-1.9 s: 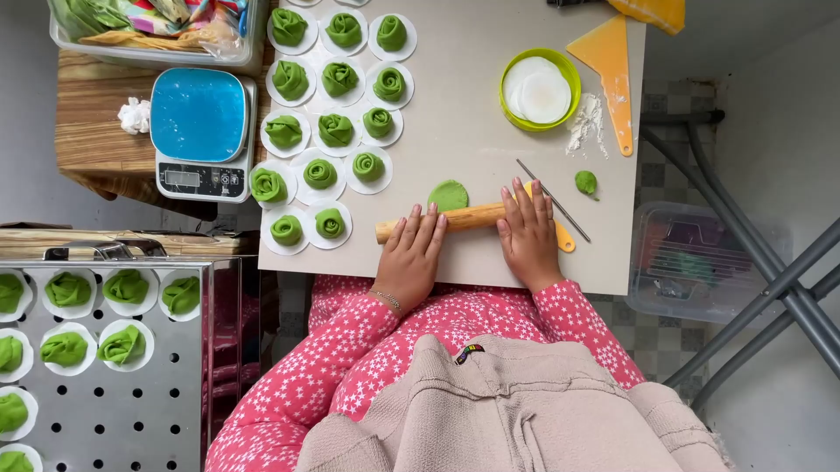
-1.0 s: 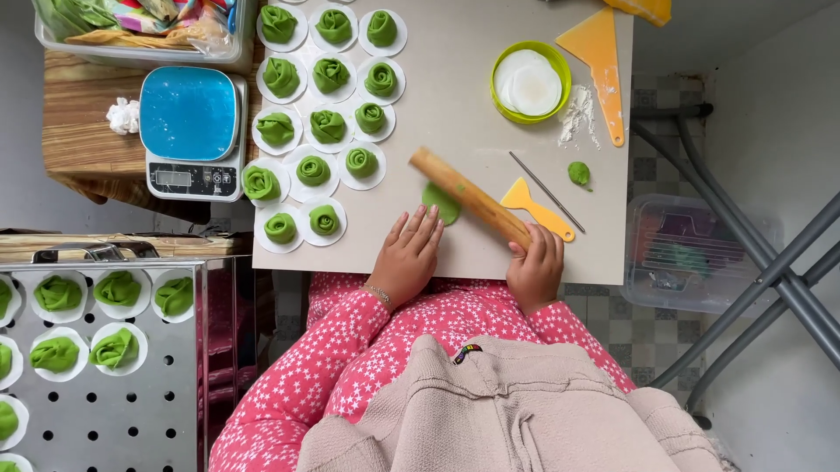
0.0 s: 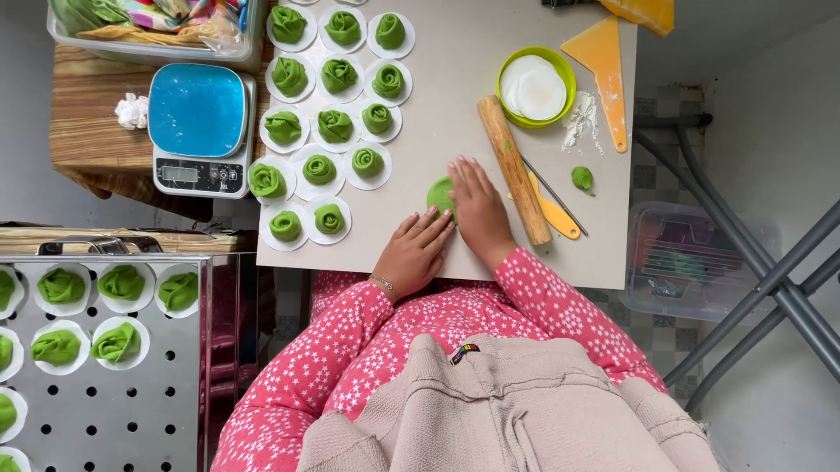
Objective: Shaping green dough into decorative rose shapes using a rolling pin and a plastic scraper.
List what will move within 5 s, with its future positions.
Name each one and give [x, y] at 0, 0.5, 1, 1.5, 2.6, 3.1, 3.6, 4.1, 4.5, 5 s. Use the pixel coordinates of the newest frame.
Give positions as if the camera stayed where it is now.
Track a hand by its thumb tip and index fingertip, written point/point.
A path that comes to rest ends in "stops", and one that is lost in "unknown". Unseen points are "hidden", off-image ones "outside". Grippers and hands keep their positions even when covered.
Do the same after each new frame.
wooden rolling pin: [513, 170] [513, 170] [513, 170] [513, 170] [513, 170] [513, 170] [505, 170] [469, 201] [465, 185] [469, 205]
left hand: [443, 251]/[457, 224] [438, 246]/[448, 216] [437, 248]/[452, 224] [437, 204]/[432, 189] [433, 205]/[433, 183] [446, 223]/[443, 191] [443, 222]/[432, 189] [442, 220]/[429, 186] [447, 194]/[427, 163] [433, 230]/[430, 204]
right hand: [452, 191]/[450, 167] [443, 188]/[440, 178] [449, 205]/[447, 199] [475, 195]/[472, 185] [465, 208]/[470, 185] [487, 209]/[494, 184] [514, 200]/[528, 178] [495, 209]/[485, 189] [487, 174]/[497, 147] [481, 222]/[490, 186]

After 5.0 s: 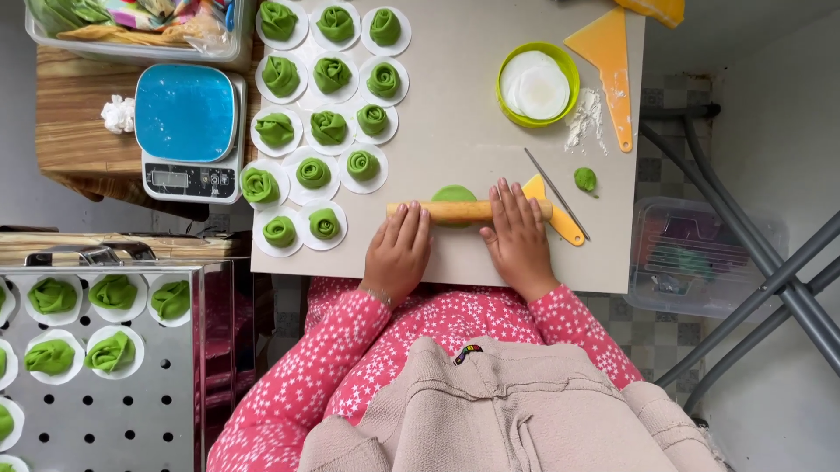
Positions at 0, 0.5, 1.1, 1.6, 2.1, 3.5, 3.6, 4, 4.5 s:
wooden rolling pin: [469, 211] [471, 204] [473, 202] [470, 224] [470, 204] [470, 192] [470, 197] [468, 216] [466, 227]
left hand: [431, 237]/[428, 211] [440, 183]/[420, 153] [441, 189]/[419, 150] [440, 240]/[422, 198] [444, 198]/[424, 160] [449, 183]/[433, 150] [449, 191]/[434, 158] [443, 243]/[435, 200] [437, 265]/[434, 225]
right hand: [481, 229]/[490, 191] [505, 183]/[516, 156] [507, 182]/[514, 153] [502, 224]/[514, 193] [503, 187]/[512, 154] [503, 169]/[514, 134] [502, 180]/[512, 146] [497, 224]/[503, 191] [499, 245]/[506, 213]

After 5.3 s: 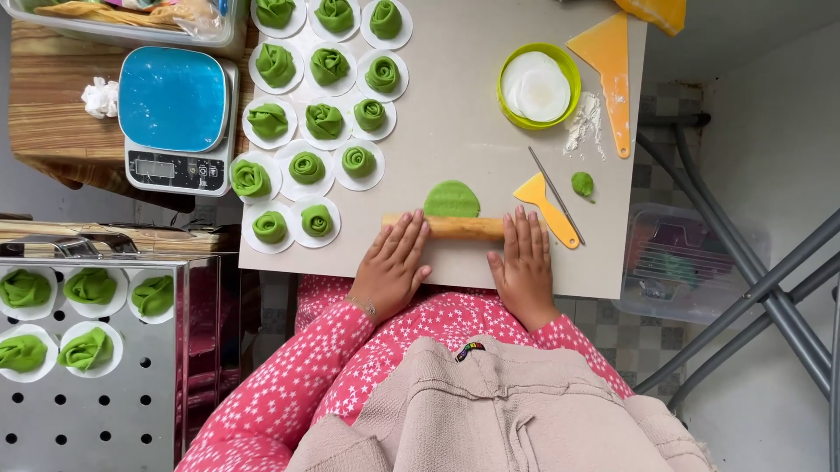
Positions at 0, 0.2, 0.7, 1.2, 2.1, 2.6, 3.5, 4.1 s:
wooden rolling pin: [463, 228] [464, 201] [464, 225] [465, 198] [465, 205] [466, 185] [463, 185] [463, 204]
left hand: [431, 269]/[428, 225] [443, 211]/[427, 168] [434, 270]/[428, 224] [446, 207]/[430, 165] [447, 235]/[431, 186] [457, 188]/[430, 145] [452, 192]/[427, 150] [452, 240]/[432, 191]
right hand: [491, 254]/[504, 218] [497, 195]/[512, 164] [492, 246]/[510, 212] [498, 190]/[514, 161] [497, 207]/[509, 177] [498, 167]/[513, 141] [495, 169]/[511, 141] [492, 214]/[508, 180]

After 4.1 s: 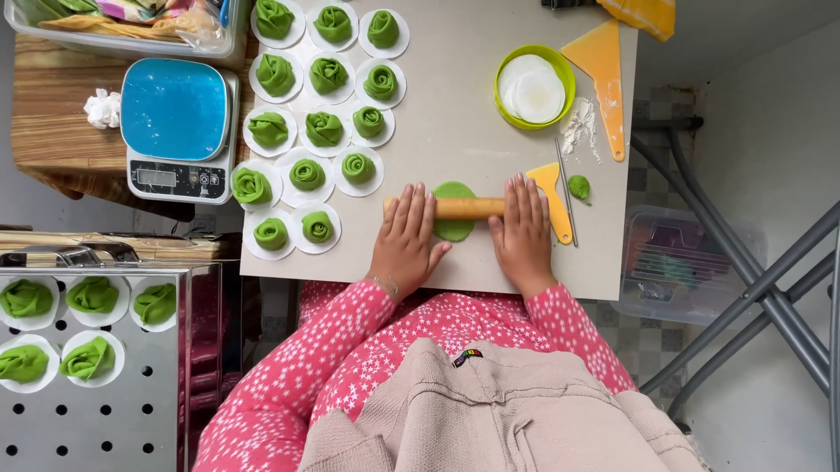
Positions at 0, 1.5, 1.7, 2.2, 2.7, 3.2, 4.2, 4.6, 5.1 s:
wooden rolling pin: [463, 208] [464, 208] [466, 231] [467, 211] [468, 200] [468, 227] [470, 220] [462, 181] [472, 226]
left hand: [453, 244]/[433, 196] [447, 209]/[426, 171] [443, 270]/[433, 227] [452, 217]/[430, 178] [455, 196]/[433, 153] [446, 260]/[437, 218] [450, 256]/[442, 209] [449, 169]/[430, 129] [452, 282]/[450, 236]
right hand: [492, 218]/[507, 185] [497, 201]/[507, 169] [496, 255]/[506, 219] [495, 217]/[510, 182] [494, 192]/[510, 163] [495, 251]/[507, 215] [497, 244]/[512, 210] [489, 156]/[502, 130] [498, 257]/[513, 222]

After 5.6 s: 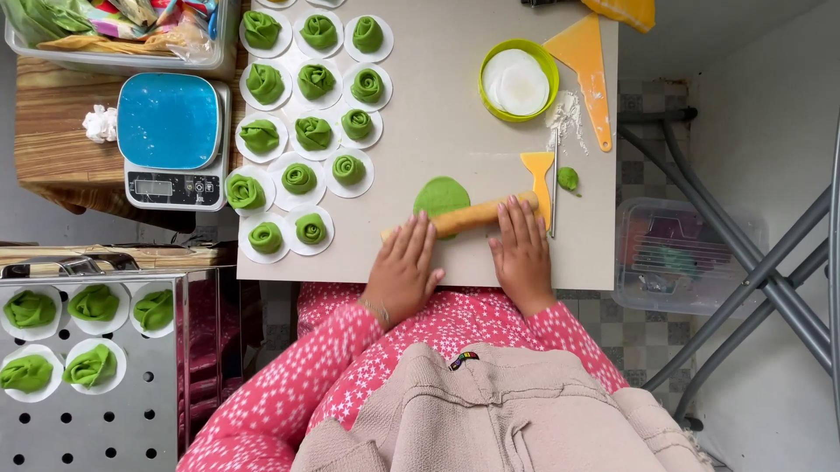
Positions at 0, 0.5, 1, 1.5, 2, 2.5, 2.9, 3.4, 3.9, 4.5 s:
wooden rolling pin: [461, 220] [460, 213] [463, 224] [470, 241] [484, 199] [513, 179] stops
flattened green dough piece: [441, 206] [441, 206] [441, 206] [441, 206] [441, 206] [441, 206] [438, 210] [438, 213] [437, 224] [447, 213]
left hand: [444, 272]/[434, 226] [437, 249]/[429, 213] [412, 249]/[427, 225] [421, 277]/[435, 255] [407, 234]/[407, 207] [459, 271]/[470, 241] [437, 241]/[439, 212] [435, 240]/[436, 212] [439, 236]/[424, 202] [427, 203]/[422, 196]
right hand: [491, 240]/[498, 207] [489, 222]/[499, 191] [497, 228]/[505, 194] [505, 248]/[509, 222] [506, 237]/[526, 219] [510, 221]/[534, 204] [437, 186]/[442, 163] [432, 194]/[442, 179] [455, 219]/[443, 216] [480, 200]/[475, 191]

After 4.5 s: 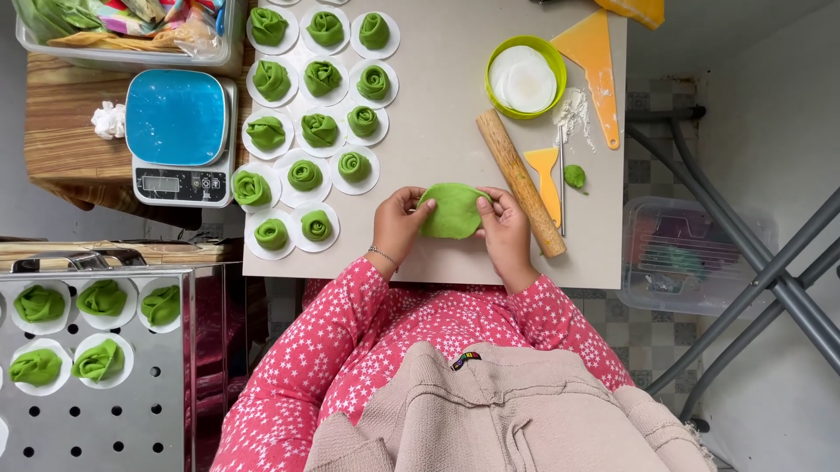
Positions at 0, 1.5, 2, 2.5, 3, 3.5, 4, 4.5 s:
wooden rolling pin: [521, 184] [521, 184] [519, 181] [474, 215] [469, 196] [467, 182] [471, 206] [467, 197]
left hand: [431, 201]/[426, 194] [447, 226]/[448, 193] [436, 250]/[427, 210] [435, 242]/[424, 204] [445, 209]/[425, 172] [442, 185]/[417, 150] [441, 247]/[423, 202] [445, 231]/[427, 184]
right hand: [484, 198]/[480, 189] [454, 223]/[465, 188] [523, 209]/[534, 187] [488, 224]/[482, 201] [490, 174]/[497, 146] [482, 148]/[493, 114] [483, 204]/[491, 169] [476, 186]/[486, 146]

